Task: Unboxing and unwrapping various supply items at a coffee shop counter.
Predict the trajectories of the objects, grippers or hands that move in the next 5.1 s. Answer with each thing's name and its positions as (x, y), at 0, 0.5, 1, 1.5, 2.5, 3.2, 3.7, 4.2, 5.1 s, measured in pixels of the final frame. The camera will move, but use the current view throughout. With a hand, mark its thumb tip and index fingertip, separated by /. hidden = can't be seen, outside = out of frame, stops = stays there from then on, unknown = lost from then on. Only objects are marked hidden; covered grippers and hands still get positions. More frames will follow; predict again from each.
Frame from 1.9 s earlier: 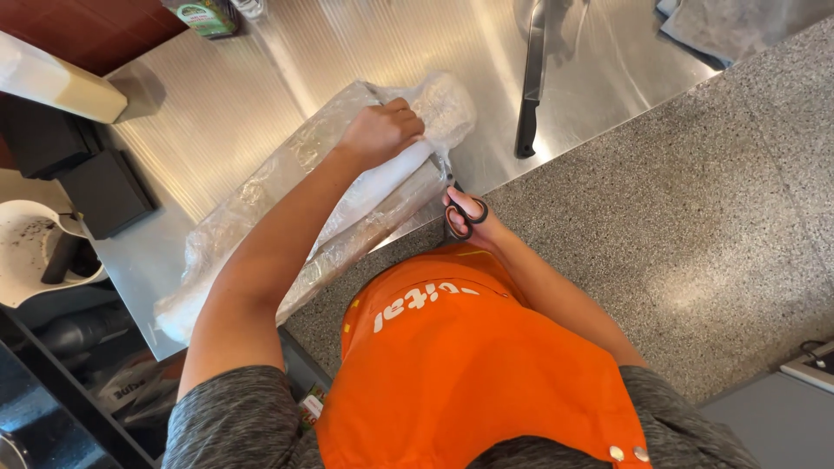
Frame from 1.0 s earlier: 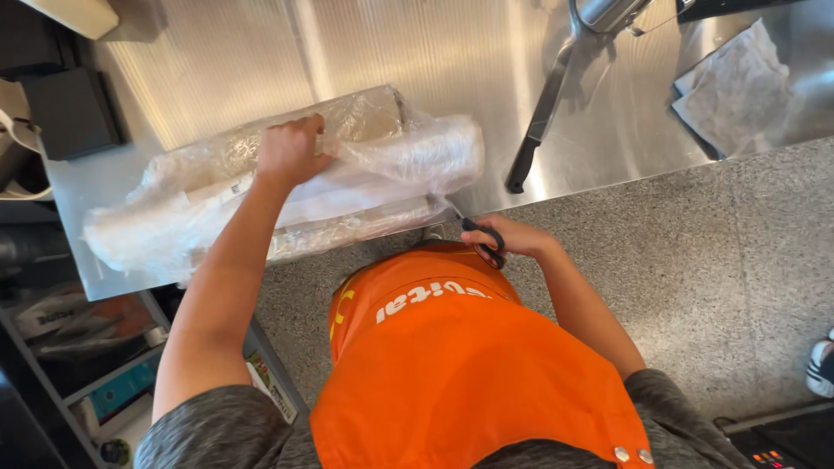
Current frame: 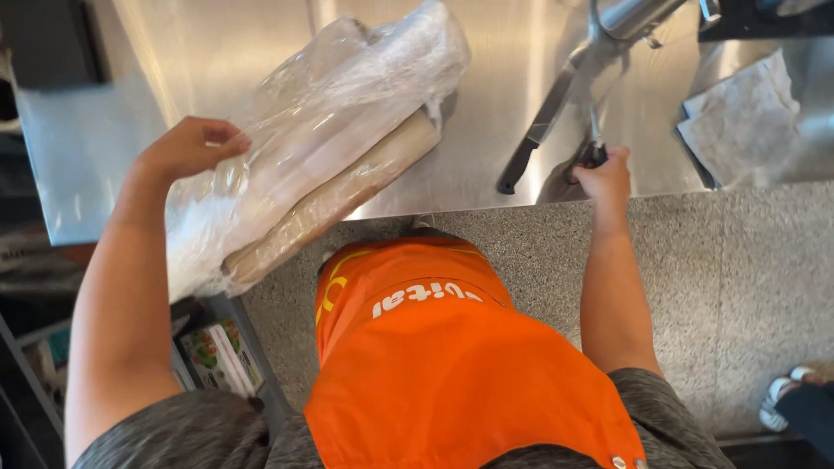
long white foam-wrapped roll: (313, 156) (322, 153) (348, 148) (352, 153) (355, 147) (355, 157) (368, 147) (369, 158) (358, 153)
flat cardboard package in clear plastic wrap: (319, 169) (323, 157) (347, 150) (340, 152) (345, 159) (357, 169) (370, 156) (371, 161) (373, 148)
left hand: (248, 146)/(245, 146) (270, 127)/(276, 146) (277, 212)/(231, 195) (196, 221)/(194, 229) (222, 235)/(211, 236) (220, 237)/(211, 239) (236, 226)/(209, 222) (245, 220)/(209, 210) (344, 93)/(339, 90)
right hand: (571, 167)/(606, 153) (398, 173)/(392, 157) (303, 221)/(291, 162) (280, 234)/(261, 195) (257, 252)/(238, 214) (323, 152)/(298, 135) (333, 39)/(320, 37) (330, 145)/(324, 114) (345, 66)/(342, 71)

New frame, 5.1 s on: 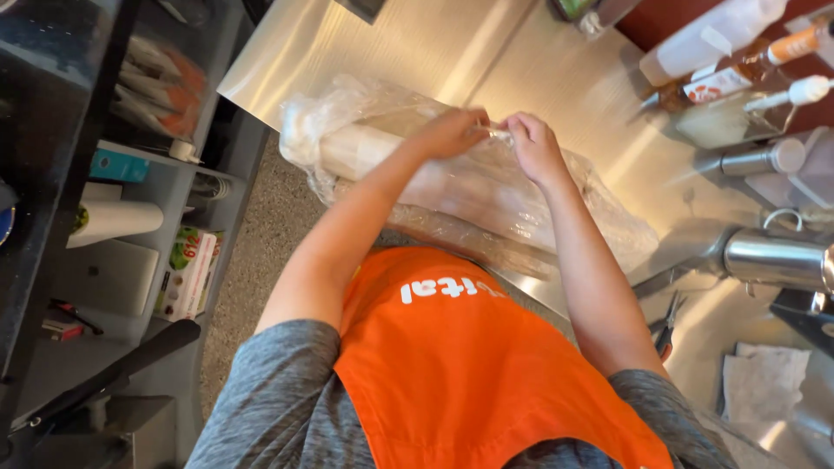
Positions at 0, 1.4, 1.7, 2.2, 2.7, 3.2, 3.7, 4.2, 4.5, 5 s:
long white foam-wrapped roll: (463, 186) (469, 193) (467, 185) (488, 197) (523, 165) (473, 111) (450, 134) (581, 95) (625, 85) (535, 172)
flat cardboard package in clear plastic wrap: (469, 189) (469, 202) (475, 213) (504, 230) (530, 186) (498, 165) (516, 186) stops
left hand: (489, 138)/(486, 132) (325, 132)/(323, 129) (321, 121)/(325, 130) (369, 111)/(379, 125) (442, 140)/(445, 130) (392, 98)/(411, 93) (373, 81)/(334, 55) outside (574, 109)/outside (579, 188)/(585, 150)
right hand: (510, 122)/(505, 123) (361, 185)/(366, 150) (379, 171)/(385, 140) (442, 171)/(447, 125) (473, 139)/(482, 82) (395, 65)/outside (457, 123)/(468, 94) (576, 169)/(621, 96) (610, 162)/(653, 126) (512, 175)/(526, 135)

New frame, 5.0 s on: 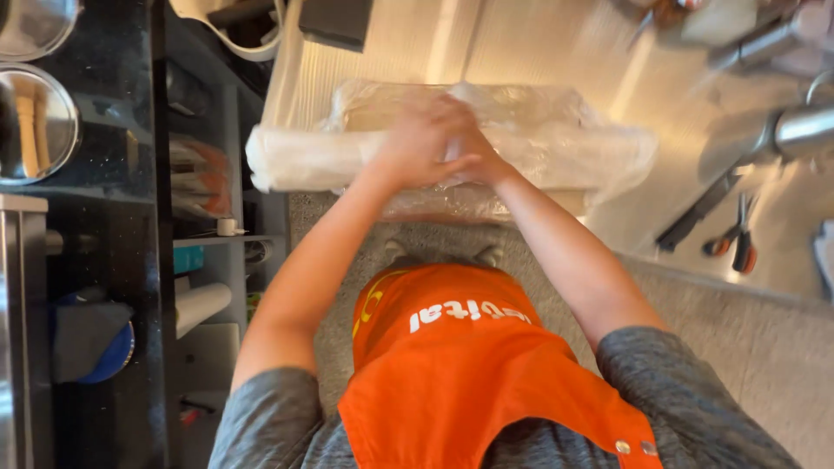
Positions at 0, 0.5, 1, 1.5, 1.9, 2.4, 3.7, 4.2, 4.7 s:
black and orange scissors: (740, 234) (740, 234) (764, 234) (746, 254) (537, 234) (523, 213) (612, 150) (604, 110) (640, 62)
long white foam-wrapped roll: (443, 156) (501, 153) (534, 149) (496, 170) (502, 159) (493, 158) (530, 124) (528, 99) (492, 91)
flat cardboard package in clear plastic wrap: (463, 159) (531, 147) (562, 153) (511, 159) (507, 145) (494, 143) (522, 136) (493, 122) (474, 118)
left hand: (477, 157)/(473, 119) (508, 188)/(514, 118) (540, 158)/(520, 118) (534, 122)/(496, 94) (524, 157)/(504, 100) (500, 161)/(494, 113) (510, 149)/(513, 103) (521, 134)/(527, 70) (485, 107)/(505, 49)
right hand: (431, 167)/(431, 125) (657, 204)/(666, 196) (748, 250)/(781, 253) (708, 256)/(710, 254) (515, 239)/(499, 248) (500, 211)/(489, 221) (566, 142)/(536, 158) (537, 128)/(523, 140) (575, 111)/(549, 121)

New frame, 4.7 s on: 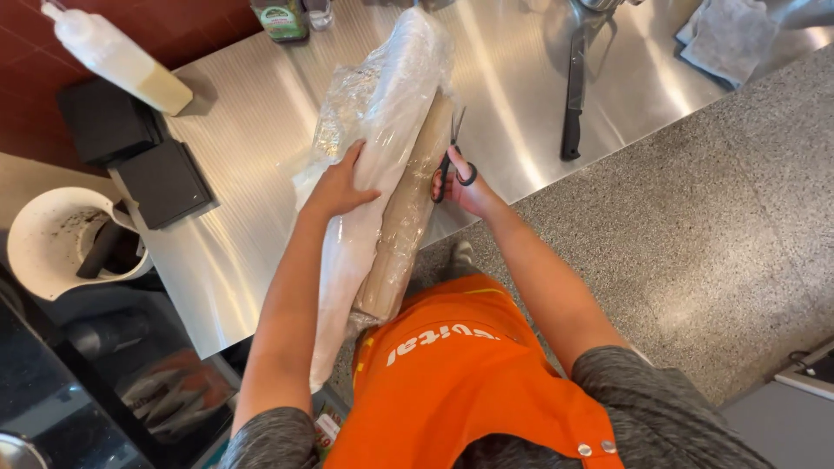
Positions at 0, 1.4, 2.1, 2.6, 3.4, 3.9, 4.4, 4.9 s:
long white foam-wrapped roll: (375, 176) (331, 206) (208, 211) (187, 208) (155, 149) (416, 55) (431, 59) outside
flat cardboard package in clear plastic wrap: (384, 195) (384, 195) (329, 203) (318, 226) (270, 218) (250, 206) (220, 188) (181, 167)
left hand: (379, 193)/(361, 136) (270, 366)/(281, 329) (234, 270)/(226, 271) (192, 242)/(154, 230) (131, 234)/(92, 232) unknown
right hand: (453, 144)/(440, 159) (357, 240)/(304, 213) (302, 221)/(233, 183) (275, 219)/(213, 185) (241, 181)/(189, 135) (422, 118)/(386, 55) (443, 133)/(400, 14) (415, 27)/outside

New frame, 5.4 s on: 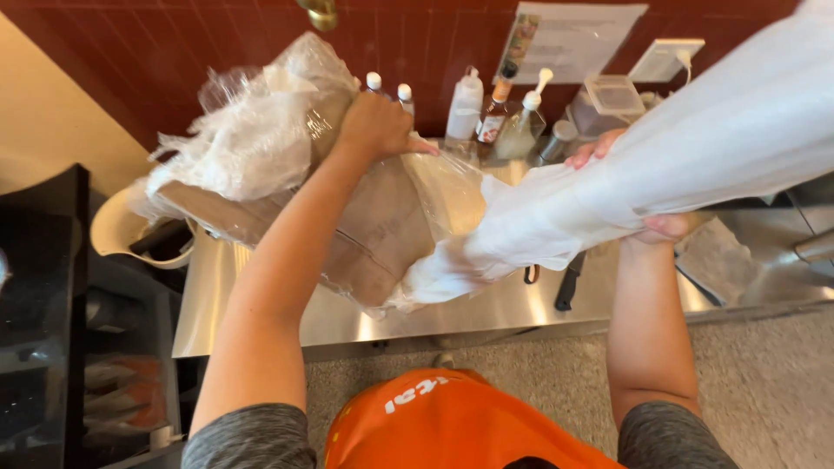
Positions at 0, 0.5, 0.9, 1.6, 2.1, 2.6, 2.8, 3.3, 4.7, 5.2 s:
long white foam-wrapped roll: (632, 182) (673, 262) (653, 317) (623, 295) (598, 303) (575, 291) (569, 292) (563, 291) (553, 292) (578, 302)
flat cardboard package in clear plastic wrap: (326, 208) (302, 248) (302, 313) (315, 307) (320, 310) (311, 309) (312, 301) (315, 302) (308, 304) (296, 295)
left hand: (436, 156)/(389, 130) (360, 167)/(324, 179) (306, 209)/(293, 226) (476, 350)/(473, 299) (486, 353)/(474, 310) (424, 367)/(397, 310) (410, 371)/(395, 321) (394, 379)/(390, 332) (436, 329)/(433, 297) (419, 311)/(416, 287)
right hand: (647, 213)/(614, 143) (790, 317)/(736, 231) (832, 329)/(792, 261) (739, 303)/(744, 263) (625, 305)/(662, 299) (466, 347)/(444, 312) (469, 350)/(442, 319) (470, 365)/(440, 328) (453, 367)/(435, 318) (465, 358)/(444, 318)

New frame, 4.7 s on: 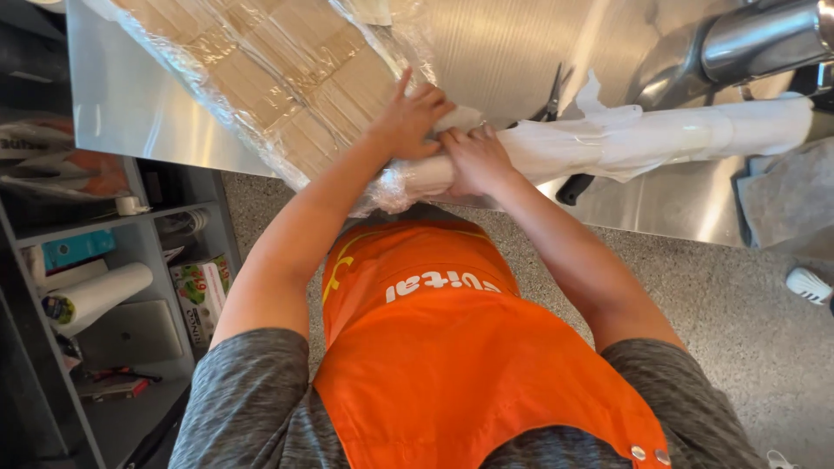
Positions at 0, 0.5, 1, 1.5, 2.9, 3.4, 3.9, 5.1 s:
black and orange scissors: (551, 104) (551, 104) (551, 104) (551, 104) (551, 104) hidden hidden (610, 117)
long white foam-wrapped roll: (606, 146) (630, 169) (627, 161) (659, 168) (820, 211) (810, 216) (798, 222) (444, 95)
flat cardboard package in clear plastic wrap: (280, 72) (258, 52) (268, 63) (262, 60) (277, 55) (343, 51) stops
left hand: (443, 149)/(452, 106) (430, 121)/(433, 87) (438, 119)/(432, 80) (443, 108)/(428, 76) (493, 46)/(500, 32) (584, 147)/(676, 19) (614, 143)/(664, 78) (417, 72)/(409, 74)
right hand: (450, 197)/(446, 135) (466, 191)/(457, 139) (473, 187)/(475, 136) (492, 190)/(496, 148) (757, 230)/outside unknown

